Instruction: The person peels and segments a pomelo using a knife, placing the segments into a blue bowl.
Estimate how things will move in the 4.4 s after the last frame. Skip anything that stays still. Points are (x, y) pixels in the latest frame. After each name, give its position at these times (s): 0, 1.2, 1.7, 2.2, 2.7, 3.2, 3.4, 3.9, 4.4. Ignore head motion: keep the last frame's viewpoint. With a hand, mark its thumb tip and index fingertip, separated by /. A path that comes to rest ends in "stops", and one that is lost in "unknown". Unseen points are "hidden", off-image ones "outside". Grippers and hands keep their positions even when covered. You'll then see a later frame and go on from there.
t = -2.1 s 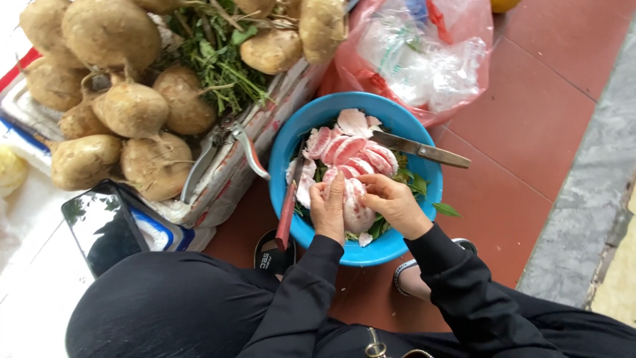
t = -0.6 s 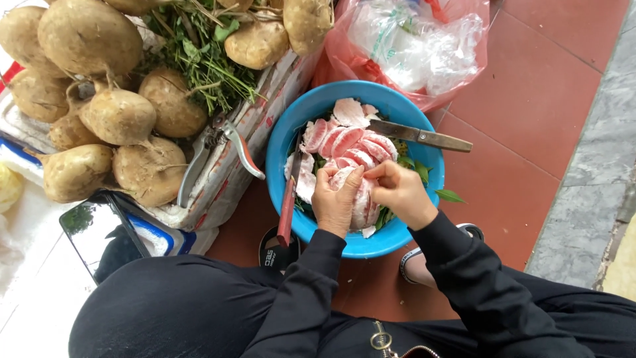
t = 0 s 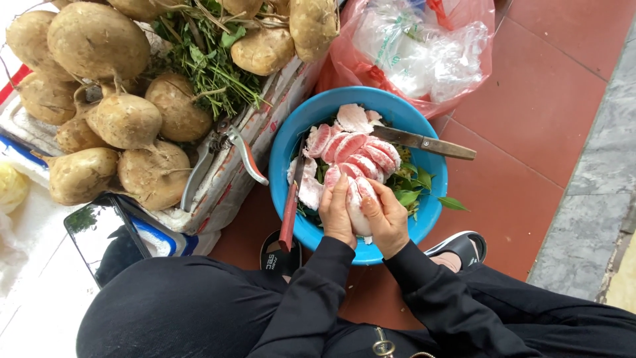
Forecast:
peeled pink pomelo piece: (360, 205) (346, 192) (348, 190) (348, 193) (355, 194) (361, 200) (362, 196) (357, 196) (356, 197)
left hand: (347, 174)/(347, 184) (328, 165)/(331, 171) (346, 174)/(330, 179) (325, 168)/(328, 182) (340, 168)/(335, 181) (358, 174)/(345, 182) (349, 170)/(342, 180) (341, 168)/(344, 179) (338, 168)/(343, 179)
right hand: (366, 197)/(367, 179) (347, 151)/(344, 129) (358, 188)/(355, 167) (360, 218)/(358, 172) (365, 214)/(353, 170) (370, 185)/(368, 172) (373, 175)/(375, 161) (370, 182)/(368, 172) (377, 176)/(369, 168)

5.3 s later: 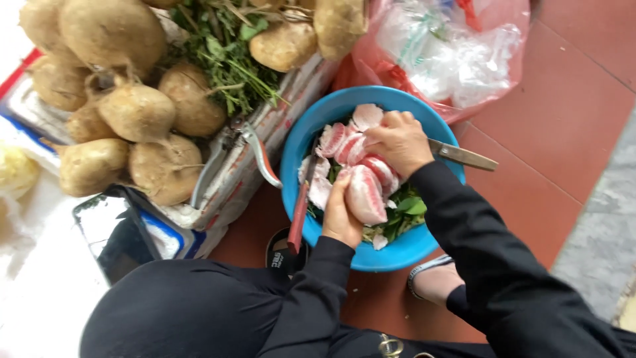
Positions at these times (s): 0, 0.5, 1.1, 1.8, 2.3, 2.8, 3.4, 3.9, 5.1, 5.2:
peeled pink pomelo piece: (366, 195) (361, 186) (368, 185) (374, 189) (375, 188) (375, 194) (383, 200) (378, 198) (376, 202) (378, 196)
left hand: (352, 163)/(359, 167) (344, 166)/(347, 168) (354, 174)/(355, 158) (362, 173)/(367, 164) (363, 173)/(364, 160) (361, 176)/(366, 168) (374, 179)/(381, 171) (369, 174)/(366, 171) (367, 172)/(365, 170) (371, 172)/(370, 168)
right hand: (366, 150)/(366, 135) (373, 175)/(371, 152) (368, 191)/(372, 165) (382, 193)/(385, 155) (378, 204)/(385, 158) (378, 223)/(385, 170) (387, 180)/(383, 168) (396, 198)/(392, 183) (389, 222)/(390, 182) (392, 216)/(394, 176)

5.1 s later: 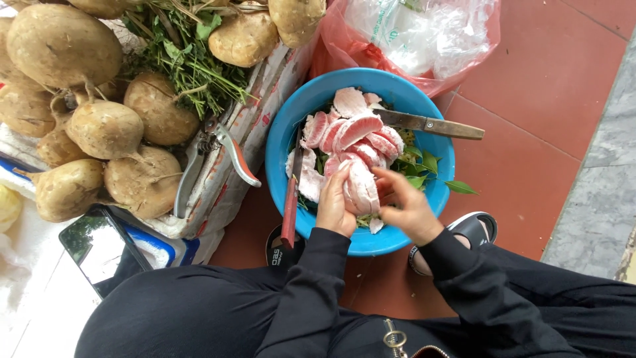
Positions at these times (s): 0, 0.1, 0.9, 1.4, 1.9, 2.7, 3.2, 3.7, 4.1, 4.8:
peeled pink pomelo piece: (361, 189) (362, 183) (370, 191) (368, 185) (361, 184) (363, 187) (357, 191) (350, 182) (345, 181) (349, 197)
pink pomelo segment: hidden hidden hidden hidden hidden (380, 182) (379, 186) (365, 136) (360, 136) (360, 136)
pink pomelo segment: hidden hidden hidden hidden hidden hidden hidden hidden (356, 174) (391, 179)
left hand: (348, 161)/(346, 159) (351, 161)/(350, 156) (372, 174)/(369, 159) (358, 162)/(356, 158) (349, 161)/(349, 160) (344, 156)/(349, 156) (345, 162)/(352, 165) (335, 161)/(336, 164) (337, 162)/(334, 163) (342, 169)/(347, 173)
right hand: (377, 208)/(372, 167) (378, 201)/(376, 161) (384, 177)/(381, 166) (384, 174)/(381, 159) (374, 176)/(366, 160) (386, 166)/(376, 156) (373, 186)/(369, 164) (361, 143)/(360, 120) (350, 175)/(350, 151) (393, 164)/(379, 157)

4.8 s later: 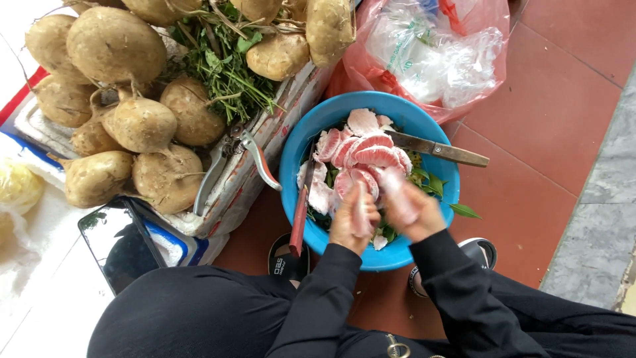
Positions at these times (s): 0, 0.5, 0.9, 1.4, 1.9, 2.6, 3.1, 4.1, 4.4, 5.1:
peeled pink pomelo piece: (360, 210) (340, 201) (353, 197) (366, 197) (373, 195) (378, 196) (413, 202) (425, 290) (410, 277) (404, 315)
clear plastic bag: hidden hidden (458, 62) (458, 62) (455, 64) (461, 57) (514, 27) (512, 274) (484, 288) (461, 323)
pink pomelo segment: (399, 197) (367, 163) (370, 169) stops
left hand: (356, 182)/(359, 187) (332, 177)/(336, 182) (345, 175)/(349, 171) (358, 179)/(363, 182) (363, 174)/(370, 177) (368, 170)/(372, 176) (407, 179)/(398, 183) (461, 248)/(466, 260) (431, 236)/(430, 252) (446, 292)/(443, 299)
right hand: (404, 182)/(390, 174) (364, 164)/(370, 147) (454, 110)/(454, 111) (407, 79)/(409, 73) (412, 83)/(407, 79) (426, 61)/(428, 62) (591, 38)/(587, 35) (523, 233)/(523, 228) (559, 300)/(563, 297) (468, 220)/(475, 213)

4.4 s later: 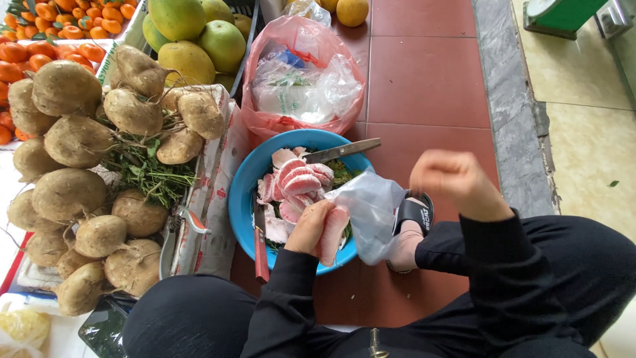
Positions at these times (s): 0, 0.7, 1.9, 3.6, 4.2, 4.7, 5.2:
peeled pink pomelo piece: (333, 235) (334, 262) (301, 226) hidden hidden (438, 121) (512, 162)
clear plastic bag: (371, 211) (381, 248) (378, 189) (439, 28) (378, 162) (519, 79) (589, 169)
left hand: (332, 198)/(336, 209) (352, 229)/(356, 236) (300, 198)/(301, 201) (381, 109)/(383, 97) (329, 155)/(328, 152) (445, 85)/(452, 100) (541, 142)/(529, 155)
right hand: (409, 189)/(409, 186) (362, 176)/(368, 169) (470, 173)/(472, 153) (490, 140)/(490, 130) (572, 188)/(583, 174) (630, 170)/(630, 159) (576, 170)/(569, 159)

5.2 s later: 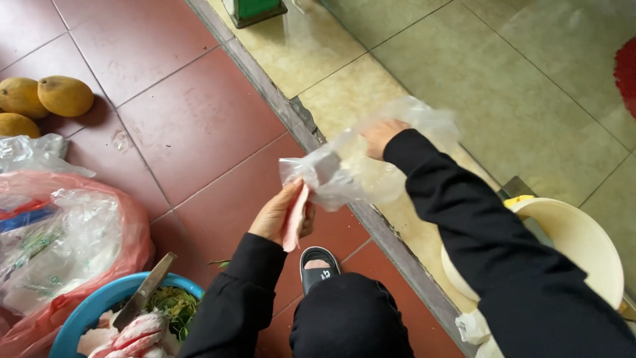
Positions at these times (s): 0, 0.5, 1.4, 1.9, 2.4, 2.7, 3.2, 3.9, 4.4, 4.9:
peeled pink pomelo piece: (295, 217) hidden hidden hidden (381, 170) (383, 172) (368, 169) outside outside outside
wooden-handled knife: (145, 290) (145, 290) (145, 290) (145, 290) (145, 290) (145, 290) (145, 290) (145, 290) (159, 268) outside
clear plastic bag: (368, 159) (403, 148) (406, 159) (403, 157) (400, 151) (396, 143) (393, 143) (317, 170) hidden hidden
left hand: (304, 180)/(307, 196) (372, 145)/(365, 129) (380, 163)/(371, 151) (375, 167)/(369, 162) (394, 143)/(370, 135) (398, 147)/(374, 135) (367, 135)/(370, 132) outside outside outside
right hand: (368, 150)/(360, 137) (411, 178)/(399, 136) (429, 182)/(396, 143) (401, 154)/(385, 134) (405, 170)/(392, 138) (424, 138)/(405, 111) (421, 145)/(402, 116) (178, 299)/(153, 289) (166, 262)/(143, 265) outside/(122, 340)

